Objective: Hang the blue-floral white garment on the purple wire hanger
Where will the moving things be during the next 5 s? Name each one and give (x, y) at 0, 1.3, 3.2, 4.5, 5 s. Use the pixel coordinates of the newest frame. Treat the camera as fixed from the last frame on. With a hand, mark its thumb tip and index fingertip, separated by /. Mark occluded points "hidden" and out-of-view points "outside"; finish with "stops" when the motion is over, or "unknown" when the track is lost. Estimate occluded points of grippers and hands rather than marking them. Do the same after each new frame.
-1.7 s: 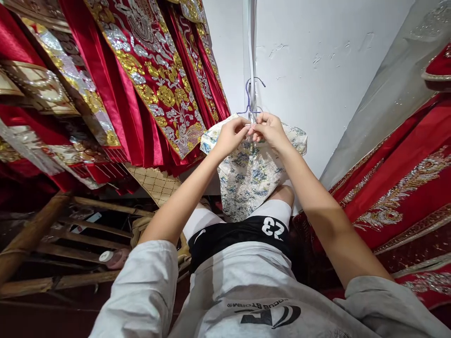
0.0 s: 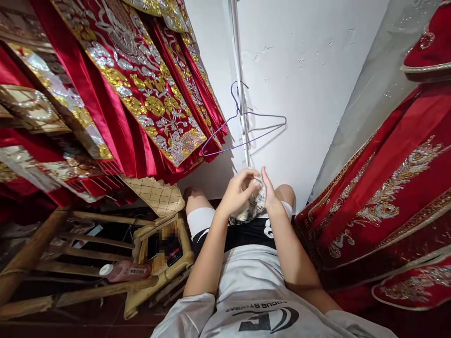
blue-floral white garment: (254, 202) (245, 179) (239, 169) (232, 161) (239, 175)
purple wire hanger: (243, 127) (243, 127) (237, 114) (240, 112) (236, 122)
right hand: (262, 165)/(242, 167) (265, 144)/(268, 148) (286, 134)/(273, 143) (265, 143)/(272, 126) (259, 145)/(258, 124)

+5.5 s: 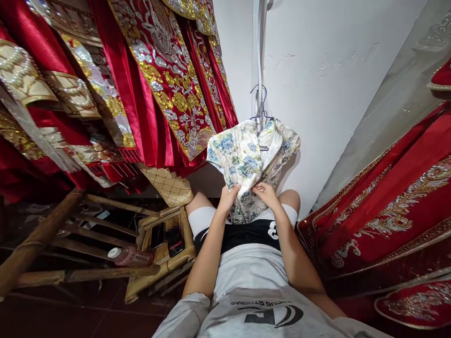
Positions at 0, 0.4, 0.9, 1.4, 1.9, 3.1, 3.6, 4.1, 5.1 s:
blue-floral white garment: (251, 167) (250, 167) (255, 164) (257, 166) (257, 174) (250, 166) (262, 177) (252, 186) (248, 181)
left hand: (241, 184)/(240, 182) (236, 184)/(234, 183) (254, 195)/(251, 189) (260, 204)/(258, 207) (259, 131)/(261, 129) unknown
right hand: (252, 189)/(255, 190) (259, 185)/(258, 187) (251, 191)/(251, 193) (264, 128)/(268, 134) (261, 129)/(264, 132) (255, 170)/(257, 172) (256, 188)/(260, 189) (254, 163)/(248, 163) (274, 149)/(282, 150)

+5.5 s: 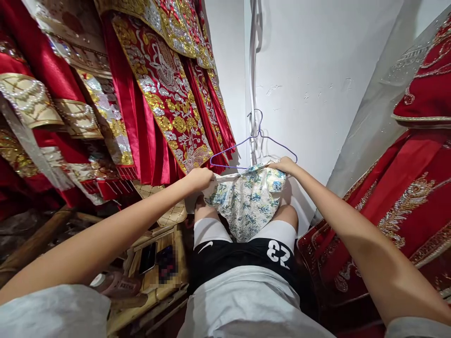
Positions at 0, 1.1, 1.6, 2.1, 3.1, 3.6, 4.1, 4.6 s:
blue-floral white garment: (248, 199) (255, 189) (254, 185) (253, 184) (228, 175) (246, 182) (242, 184) (241, 186)
purple wire hanger: (255, 148) (257, 142) (252, 137) (257, 140) hidden hidden (254, 146) (254, 146)
left hand: (206, 180)/(209, 184) (226, 141)/(224, 143) (238, 137)/(228, 148) (226, 167)/(222, 146) unknown
right hand: (267, 168)/(277, 169) (294, 162)/(295, 161) unknown

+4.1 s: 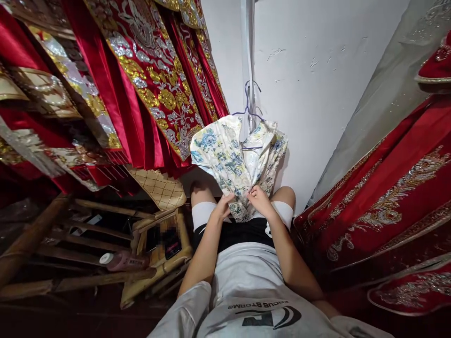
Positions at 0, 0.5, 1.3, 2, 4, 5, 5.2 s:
blue-floral white garment: (240, 167) (239, 169) (251, 163) (249, 173) (249, 192) (249, 180) (247, 181)
left hand: (238, 190)/(238, 186) (212, 191)/(208, 189) (255, 203)/(253, 206) (251, 139)/(253, 132) (257, 164)/(256, 153) (218, 171)/(218, 174) (219, 166)/(219, 169)
right hand: (245, 193)/(250, 194) (252, 191)/(251, 198) (252, 174)/(250, 178) (254, 135)/(251, 143) (254, 157)/(242, 162) (273, 145)/(268, 140) (275, 150)/(272, 152)

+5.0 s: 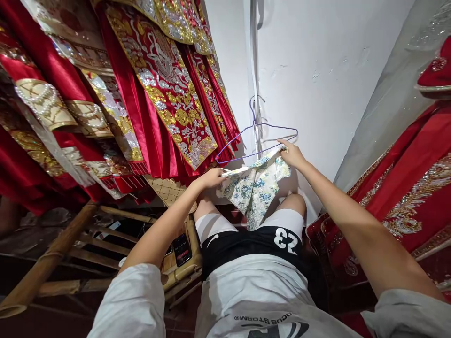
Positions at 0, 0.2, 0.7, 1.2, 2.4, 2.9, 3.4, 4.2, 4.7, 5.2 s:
blue-floral white garment: (256, 188) (254, 189) (251, 186) (258, 184) (257, 184) (267, 169) (257, 173) (250, 168) (212, 203) (252, 167)
purple wire hanger: (256, 137) (256, 137) (256, 137) (256, 137) (261, 133) (252, 124) (252, 125) (226, 154) (211, 170) (266, 120)
left hand: (226, 179)/(226, 182) (227, 174)/(228, 177) (217, 162)/(216, 165) (222, 162)/(222, 163) (231, 134)/(229, 141) (231, 123)/(229, 132) (236, 132)/(231, 140) unknown
right hand: (280, 153)/(274, 148) (282, 157)/(279, 159) (277, 153)/(276, 157) (283, 149)/(289, 153) (288, 149)/(293, 135) unknown

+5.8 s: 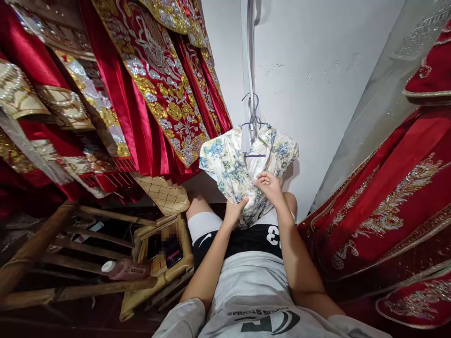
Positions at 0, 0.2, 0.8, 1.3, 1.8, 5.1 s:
blue-floral white garment: (247, 172) (247, 170) (247, 169) (253, 167) (254, 172) (247, 183)
left hand: (247, 197)/(240, 188) (249, 199)/(243, 188) (244, 199)/(238, 193) (254, 203)/(251, 197) (253, 180)/(253, 178) (220, 175)/(212, 180)
right hand: (255, 181)/(260, 179) (249, 193)/(256, 194) (252, 194)/(253, 198) (255, 157)/(260, 161) (255, 131)/(258, 134) unknown

